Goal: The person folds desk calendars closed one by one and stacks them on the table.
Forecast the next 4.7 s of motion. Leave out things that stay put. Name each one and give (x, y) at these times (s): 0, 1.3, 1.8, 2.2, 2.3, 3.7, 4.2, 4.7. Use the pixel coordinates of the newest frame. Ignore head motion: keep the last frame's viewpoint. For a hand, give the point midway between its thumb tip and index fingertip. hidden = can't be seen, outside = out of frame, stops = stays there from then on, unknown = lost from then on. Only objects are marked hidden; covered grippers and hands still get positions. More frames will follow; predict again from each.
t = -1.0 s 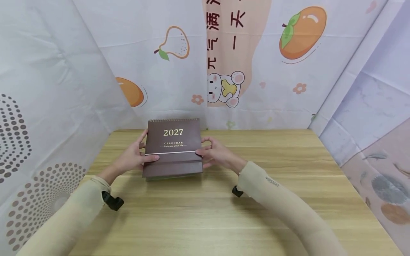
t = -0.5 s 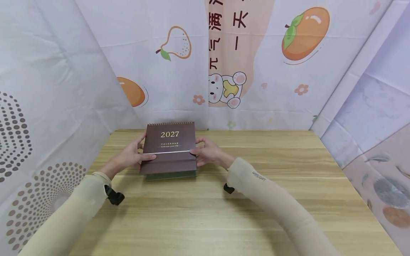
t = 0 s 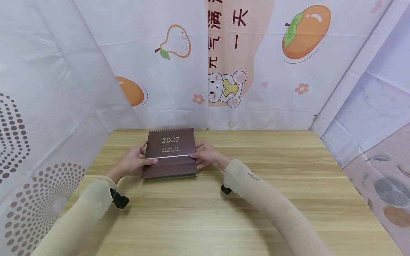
left hand: (149, 149) (151, 152) (152, 154) (152, 155) (152, 155) (152, 161) stops
right hand: (190, 153) (187, 160) (187, 160) (188, 158) (188, 158) (189, 167) stops

